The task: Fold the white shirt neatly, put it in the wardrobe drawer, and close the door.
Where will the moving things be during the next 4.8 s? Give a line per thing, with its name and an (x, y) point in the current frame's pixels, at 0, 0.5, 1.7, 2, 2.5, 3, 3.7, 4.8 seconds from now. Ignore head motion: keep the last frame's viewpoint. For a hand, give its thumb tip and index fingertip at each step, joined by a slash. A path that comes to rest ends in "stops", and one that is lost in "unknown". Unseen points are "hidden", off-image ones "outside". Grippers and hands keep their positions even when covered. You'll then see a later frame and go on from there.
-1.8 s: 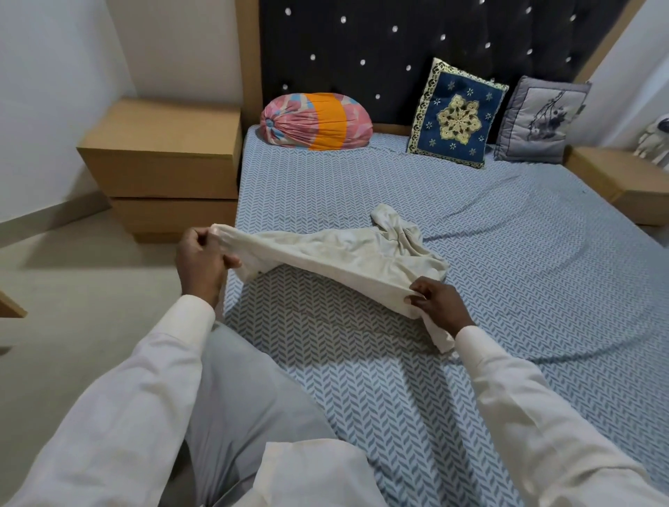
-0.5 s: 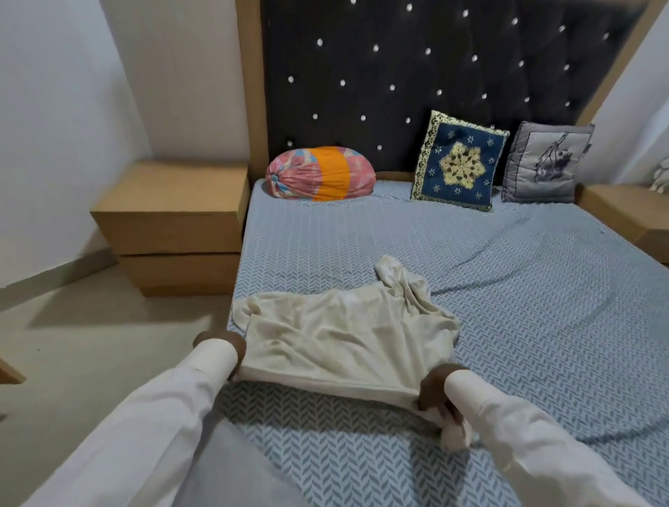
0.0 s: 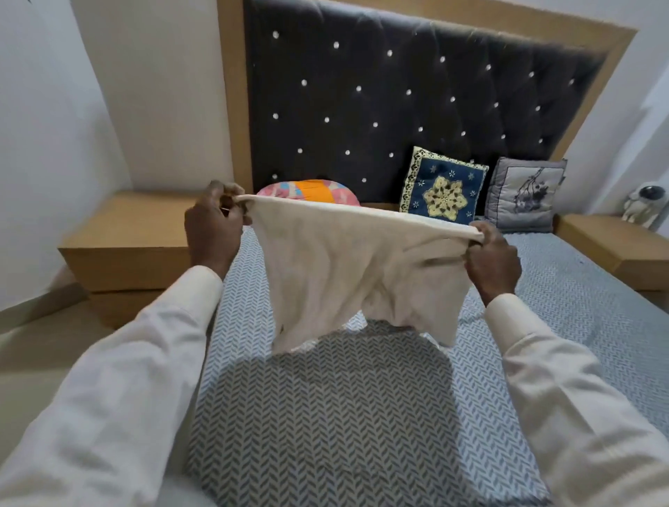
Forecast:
white mottled T-shirt: (361, 267) (372, 351) (360, 407) (367, 365) (357, 154) (343, 294) (349, 388) (353, 415)
left hand: (238, 205)/(239, 194) (252, 396)/(263, 387) (224, 476)/(222, 460) (273, 388)/(277, 398) (236, 75)/(224, 55) (238, 333)/(235, 314) (207, 499)/(224, 481) outside/(342, 452)
right hand: (477, 251)/(474, 228) (478, 407)/(471, 404) outside/(468, 504) (449, 388)/(451, 393) (476, 141)/(467, 128) (440, 318)/(444, 309) (495, 439)/(479, 430) (500, 452)/(488, 451)

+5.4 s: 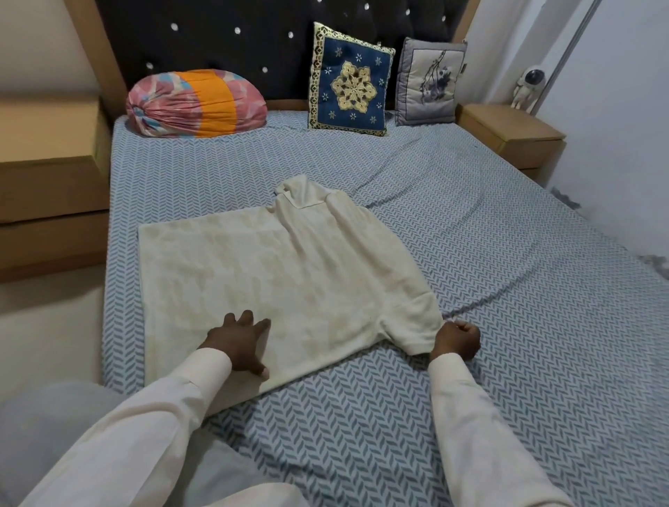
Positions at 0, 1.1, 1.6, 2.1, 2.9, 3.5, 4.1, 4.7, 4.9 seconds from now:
white mottled T-shirt: (277, 287) (291, 289) (284, 289) (287, 282) (256, 280) (278, 277) (282, 283) (288, 281) (287, 282)
left hand: (269, 372)/(267, 321) (293, 296)/(276, 249) (281, 276)/(263, 223) (268, 254)/(255, 223) (144, 218)/(146, 216) (280, 245)/(264, 214) (280, 255)/(268, 212) stops
right hand: (453, 331)/(452, 324) (398, 231)/(399, 237) (389, 208)/(390, 210) (289, 202)/(286, 203) (297, 195)/(303, 190) (288, 190)/(292, 187) (335, 202)/(345, 201) (355, 185)/(361, 191) (362, 201)/(367, 201)

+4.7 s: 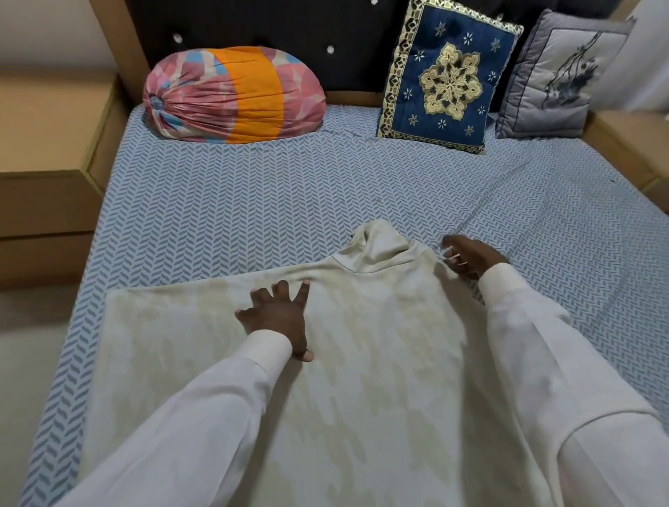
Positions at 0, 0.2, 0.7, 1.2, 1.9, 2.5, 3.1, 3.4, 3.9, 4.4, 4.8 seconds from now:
white mottled T-shirt: (319, 382) (317, 377) (314, 374) (326, 386) (315, 408) (323, 494) outside outside outside outside (307, 428)
left hand: (313, 360)/(304, 279) (313, 358)/(304, 277) (311, 356)/(298, 279) (311, 402)/(314, 376) outside outside outside outside outside outside outside
right hand: (438, 250)/(446, 259) (444, 272)/(452, 274) (467, 297)/(471, 301) (510, 368)/(519, 377) (558, 497)/outside outside outside outside outside outside (404, 433)/(406, 430)

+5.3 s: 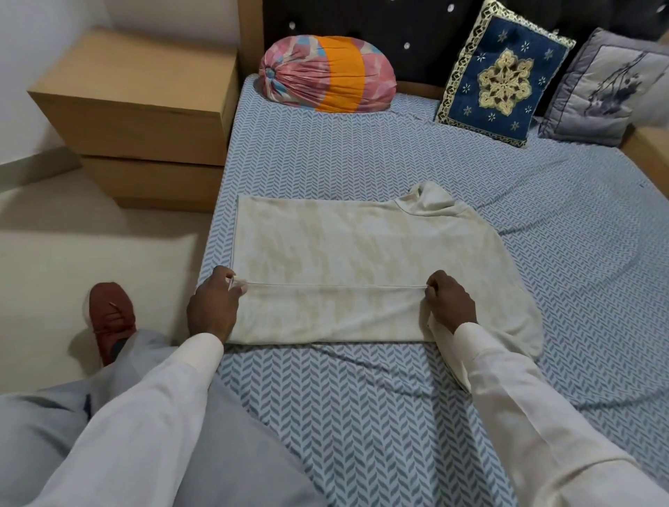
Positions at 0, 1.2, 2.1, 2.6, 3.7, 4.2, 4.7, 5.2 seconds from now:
white mottled T-shirt: (376, 272) (367, 275) (358, 277) (359, 274) (360, 271) (360, 276) (354, 277) (353, 273)
left hand: (242, 286)/(233, 281) (381, 358)/(379, 298) (382, 359)/(379, 291) (381, 359)/(380, 289) (384, 356)/(379, 291) (323, 288)/(315, 278) (263, 218)/(264, 200) (241, 207)/(249, 199)
right hand: (432, 291)/(431, 289) (517, 229)/(524, 219) (530, 308)/(542, 305) (486, 273)/(491, 274) (484, 277)/(483, 272) (458, 269)/(469, 259) (393, 208)/(390, 198) (410, 217)/(407, 213)

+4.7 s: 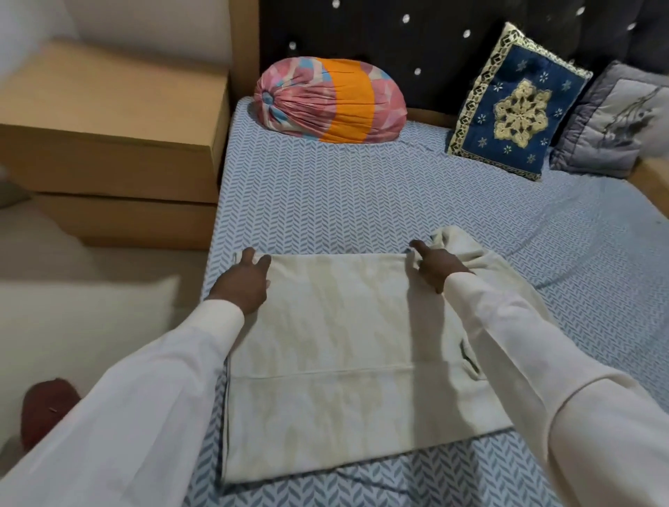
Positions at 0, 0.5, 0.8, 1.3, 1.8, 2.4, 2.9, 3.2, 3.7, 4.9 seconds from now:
white mottled T-shirt: (376, 350) (379, 351) (409, 366) (417, 377) (417, 376) (396, 370) (401, 366) (394, 369) (392, 369) (387, 368)
left hand: (264, 281)/(265, 256) (239, 272)/(248, 261) (242, 334)/(255, 318) (214, 395)/(230, 386) (293, 363)/(283, 325) (276, 350)/(257, 316) (384, 385)/(362, 355) (358, 383)/(354, 357) (326, 386)/(303, 347) (381, 376)/(353, 330)
right hand: (418, 261)/(411, 247) (440, 275)/(436, 271) (459, 321)/(459, 314) (463, 361)/(464, 354) (432, 357)/(431, 337) (416, 329)/(424, 320) (465, 294)/(494, 271) (543, 330)/(565, 335) (523, 350)/(559, 344) (551, 337)/(564, 331)

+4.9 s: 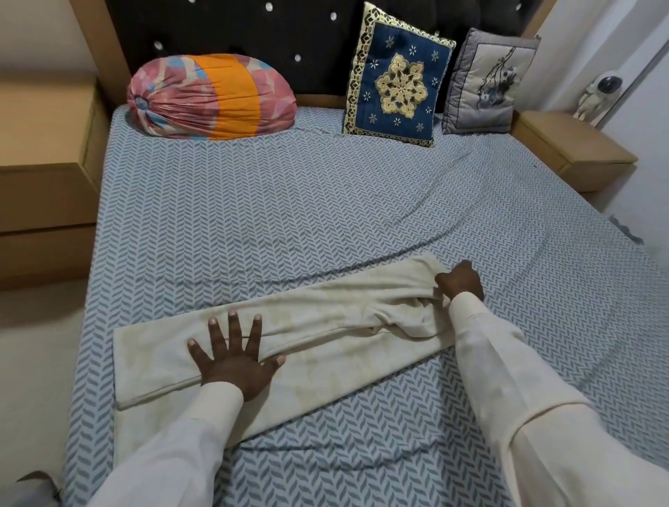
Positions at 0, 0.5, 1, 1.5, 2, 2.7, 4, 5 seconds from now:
white mottled T-shirt: (308, 345) (306, 346) (303, 345) (307, 341) (318, 347) (307, 355) (329, 346) (246, 382)
left hand: (284, 352)/(256, 317) (283, 351)/(254, 316) (283, 353)/(255, 317) (277, 355)/(254, 318) (149, 422)/(130, 380) (149, 438)/(142, 431) (219, 434)/(226, 420) outside
right hand: (439, 283)/(452, 276) (412, 274)/(421, 260) (401, 286)/(412, 278) (393, 291)/(417, 275) (269, 340)/(273, 332) (219, 359)/(245, 340) (198, 341)/(218, 324) (6, 386)/(17, 386)

